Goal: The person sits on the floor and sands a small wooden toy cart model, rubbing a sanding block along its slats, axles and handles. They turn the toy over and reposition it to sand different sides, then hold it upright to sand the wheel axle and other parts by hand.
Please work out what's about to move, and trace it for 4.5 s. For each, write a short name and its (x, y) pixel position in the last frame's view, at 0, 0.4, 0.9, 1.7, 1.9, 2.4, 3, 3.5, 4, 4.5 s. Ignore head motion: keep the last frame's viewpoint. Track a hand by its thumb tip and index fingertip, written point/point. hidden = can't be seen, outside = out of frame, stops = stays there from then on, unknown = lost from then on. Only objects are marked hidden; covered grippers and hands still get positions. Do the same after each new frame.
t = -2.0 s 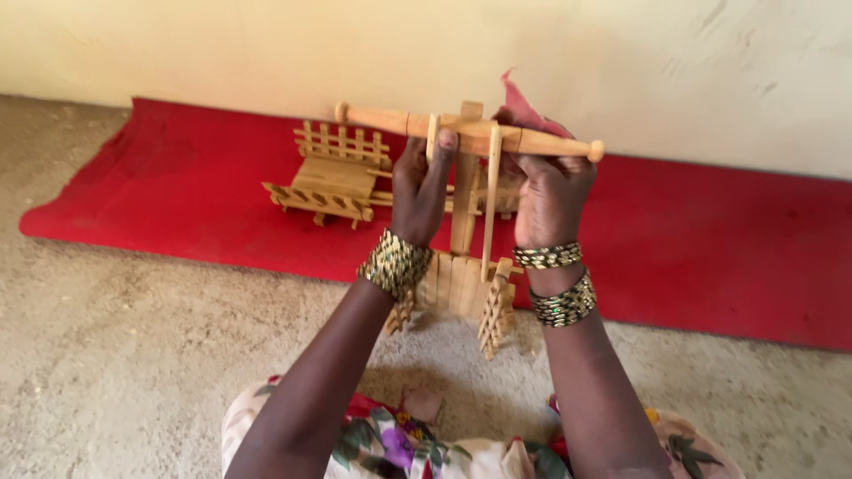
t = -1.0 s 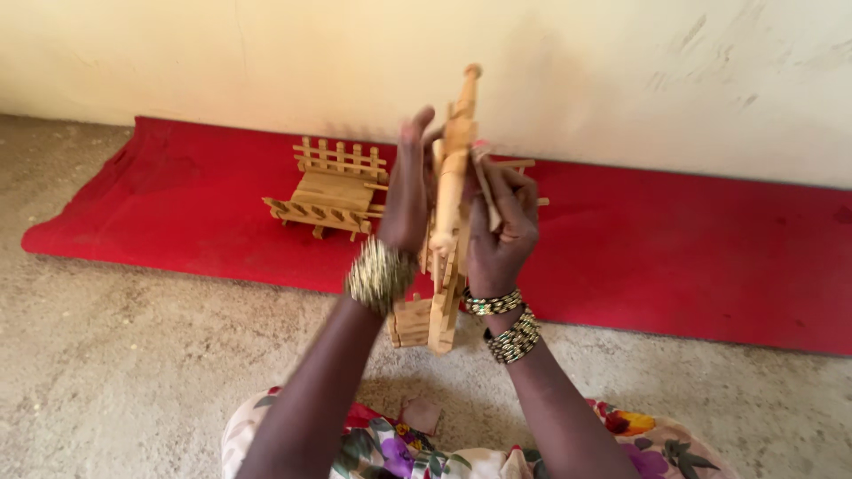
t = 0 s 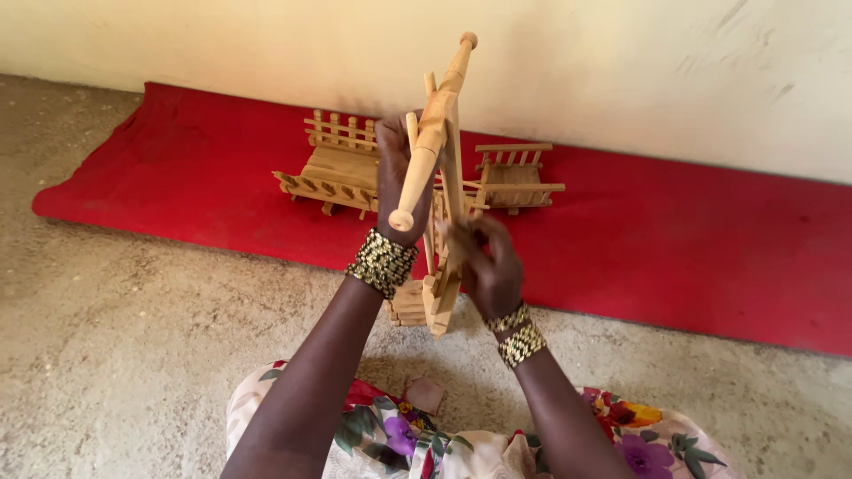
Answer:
piece of sandpaper: (454, 239) (451, 212) (449, 245) (424, 262) (424, 238) (445, 277) (439, 275) (440, 281) (449, 254) (442, 217)
left hand: (434, 139)/(419, 110) (432, 125)/(428, 86) (423, 122)/(416, 79) (442, 133)/(433, 84) (434, 132)/(427, 84) (453, 138)/(440, 85) (452, 145)/(444, 94) (427, 125)/(420, 80) (407, 131)/(394, 92) (412, 135)/(400, 97)
right hand: (461, 245)/(460, 231) (467, 209)/(453, 188) (459, 249)/(449, 224) (441, 262)/(426, 250) (431, 239)/(415, 225) (456, 286)/(445, 273) (447, 273)/(445, 261) (447, 280)/(442, 270) (451, 258)/(454, 235) (440, 228)/(450, 201)

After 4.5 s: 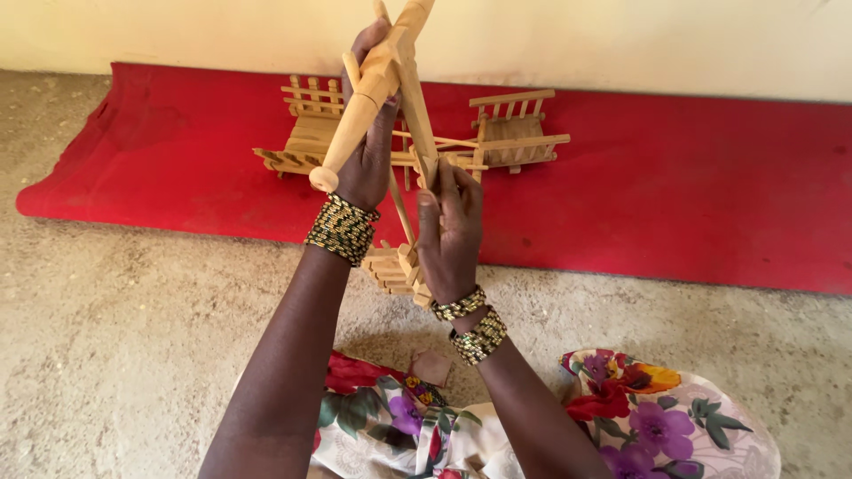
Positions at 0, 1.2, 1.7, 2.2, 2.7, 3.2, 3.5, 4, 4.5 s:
wooden toy cart with yoke: (426, 162) (434, 170) (432, 164) (434, 177) (439, 182) (445, 188) (445, 187) (438, 190) (436, 193)
piece of sandpaper: (434, 184) (447, 213) (443, 191) (482, 233) (450, 274) (442, 290) (451, 258) (467, 257) (454, 264)
left hand: (390, 95)/(373, 52) (402, 90)/(384, 40) (400, 95)/(380, 43) (388, 93)/(373, 55) (403, 92)/(380, 47) (417, 93)/(385, 45) (416, 93)/(389, 38) (378, 92)/(379, 59) (365, 104)/(385, 75)
right hand: (432, 196)/(441, 166) (462, 221)/(459, 196) (463, 197)/(463, 189) (491, 237)/(492, 230) (444, 288)/(451, 253) (447, 292)/(441, 279) (454, 258)/(452, 247) (472, 265)/(470, 256) (450, 265)/(452, 262)

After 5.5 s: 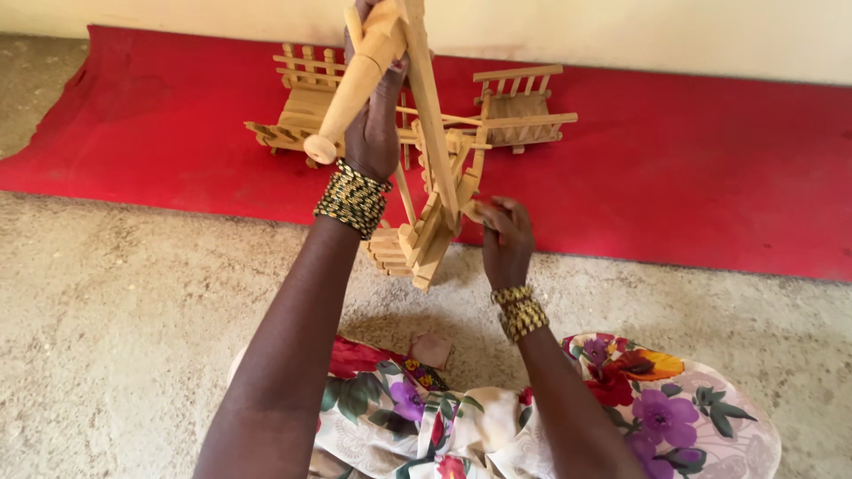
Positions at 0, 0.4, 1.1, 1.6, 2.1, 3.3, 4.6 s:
piece of sandpaper: (475, 212) (465, 204) (481, 176) (462, 230) (467, 215) (443, 265) (433, 281)
left hand: (390, 71)/(391, 39) (387, 81)/(395, 54) (390, 79)/(392, 50) (386, 82)/(395, 57) (361, 58)/(369, 19) (348, 55)/(371, 22) (385, 72)/(389, 38)
right hand: (488, 222)/(482, 208) (468, 224)/(463, 211) (495, 189)/(493, 173) (461, 230)/(462, 216) (464, 200)/(471, 201) (443, 235)/(443, 232) (434, 296)/(425, 287)

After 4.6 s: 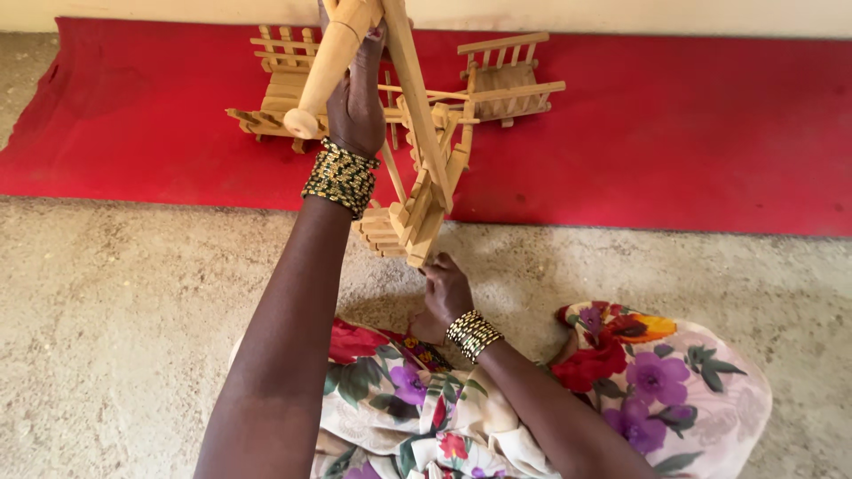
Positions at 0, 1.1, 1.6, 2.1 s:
wooden toy cart with yoke: (427, 149) (445, 124) stops
piece of sandpaper: (429, 262) (465, 194) (459, 180) (465, 160)
left hand: (365, 48)/(367, 12) (428, 50)/outside (434, 58)/outside (431, 59)/outside
right hand: (431, 276)/(421, 269) (462, 192)/(457, 189) (462, 176)/(458, 170) (464, 167)/(465, 152)

